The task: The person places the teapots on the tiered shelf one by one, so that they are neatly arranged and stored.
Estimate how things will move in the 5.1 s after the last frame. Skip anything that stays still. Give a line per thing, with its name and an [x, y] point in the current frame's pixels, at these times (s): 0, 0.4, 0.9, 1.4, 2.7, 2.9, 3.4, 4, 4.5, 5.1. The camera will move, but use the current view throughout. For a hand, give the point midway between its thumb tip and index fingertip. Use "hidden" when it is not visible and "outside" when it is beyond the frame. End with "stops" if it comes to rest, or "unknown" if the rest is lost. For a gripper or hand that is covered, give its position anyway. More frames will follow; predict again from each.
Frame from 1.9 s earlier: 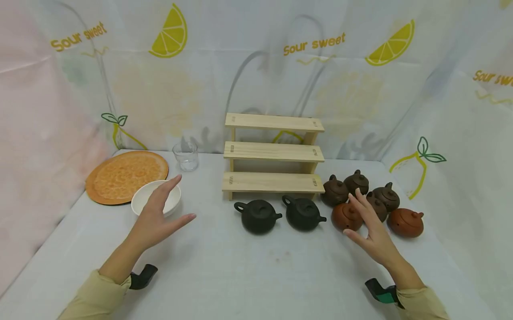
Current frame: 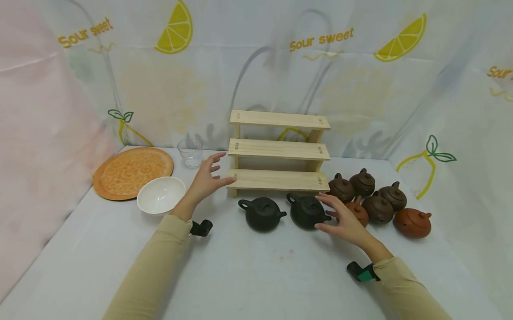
black clay teapot: [308, 212] [308, 212] [308, 212] [307, 216] [302, 221] [302, 221] [302, 221] [303, 218] [306, 209] [296, 187]
right hand: [313, 212] [310, 212] [305, 215] [302, 218] [298, 224] [296, 224] [296, 222] [302, 216] [304, 207] [295, 184]

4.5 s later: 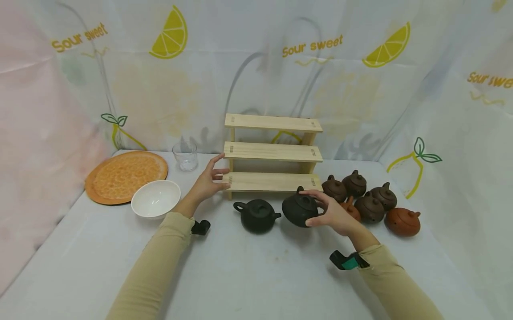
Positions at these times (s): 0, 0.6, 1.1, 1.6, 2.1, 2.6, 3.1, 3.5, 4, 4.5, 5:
black clay teapot: [300, 209] [290, 188] [282, 170] [270, 150] [262, 134] [256, 121] [254, 119] [252, 117] stops
right hand: [298, 207] [289, 185] [280, 166] [268, 146] [259, 129] [249, 117] [248, 113] [249, 114] [247, 111] [253, 118] [254, 144]

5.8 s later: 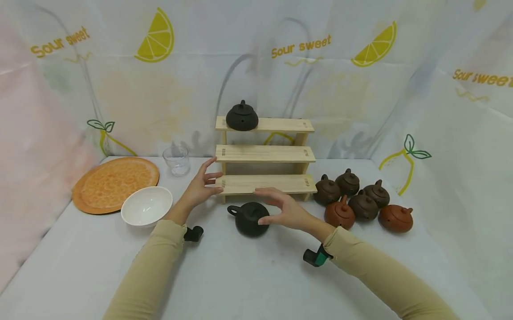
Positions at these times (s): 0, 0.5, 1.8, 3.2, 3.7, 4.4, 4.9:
black clay teapot: [252, 219] [253, 219] [248, 231] [269, 190] [277, 159] [285, 125] [285, 122]
right hand: [252, 208] [255, 221] [241, 236] [265, 192] [273, 159] [280, 123] [283, 123]

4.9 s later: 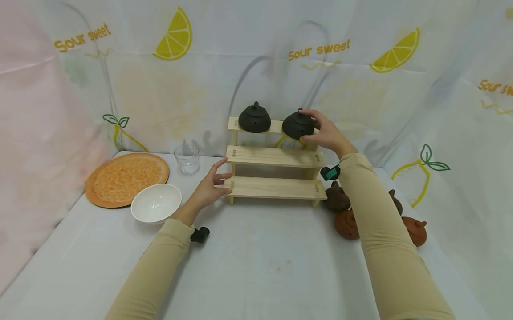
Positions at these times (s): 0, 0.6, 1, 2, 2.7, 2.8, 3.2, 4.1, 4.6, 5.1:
red-orange clay teapot: [348, 224] [348, 224] [348, 224] [348, 224] [348, 224] [348, 224] [350, 224] [344, 227] [338, 230] [318, 223]
right hand: [297, 126] [297, 127] [299, 127] [319, 179] [341, 212] [342, 216] [342, 227] [336, 233] [329, 233] [311, 228]

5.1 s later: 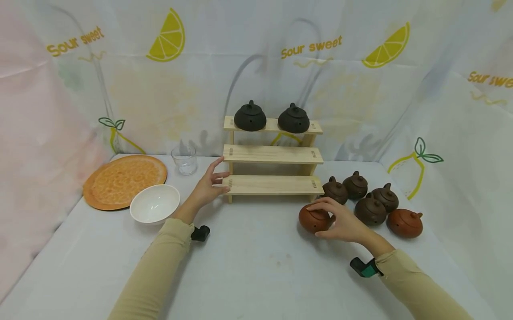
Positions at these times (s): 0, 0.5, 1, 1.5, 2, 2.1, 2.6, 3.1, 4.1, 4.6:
red-orange clay teapot: [315, 218] [297, 204] [285, 191] [274, 178] [262, 162] [261, 159] [254, 151] [250, 151] [246, 151] [245, 150]
right hand: [308, 223] [291, 208] [278, 195] [266, 181] [254, 165] [253, 163] [246, 154] [245, 155] [242, 154] [256, 166]

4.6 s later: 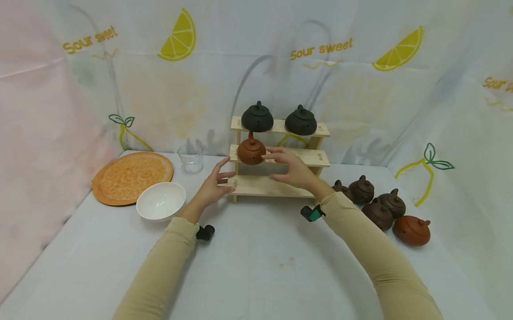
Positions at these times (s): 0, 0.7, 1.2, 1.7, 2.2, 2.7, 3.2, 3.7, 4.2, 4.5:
dark brown clay teapot: [341, 193] [341, 193] [341, 193] [341, 193] [341, 193] [341, 196] [342, 199] [342, 200] [343, 205] [347, 201]
right hand: [262, 167] [286, 192] [306, 198] [324, 200] [336, 197] [333, 200] [334, 202] [332, 202] [334, 207] [338, 204]

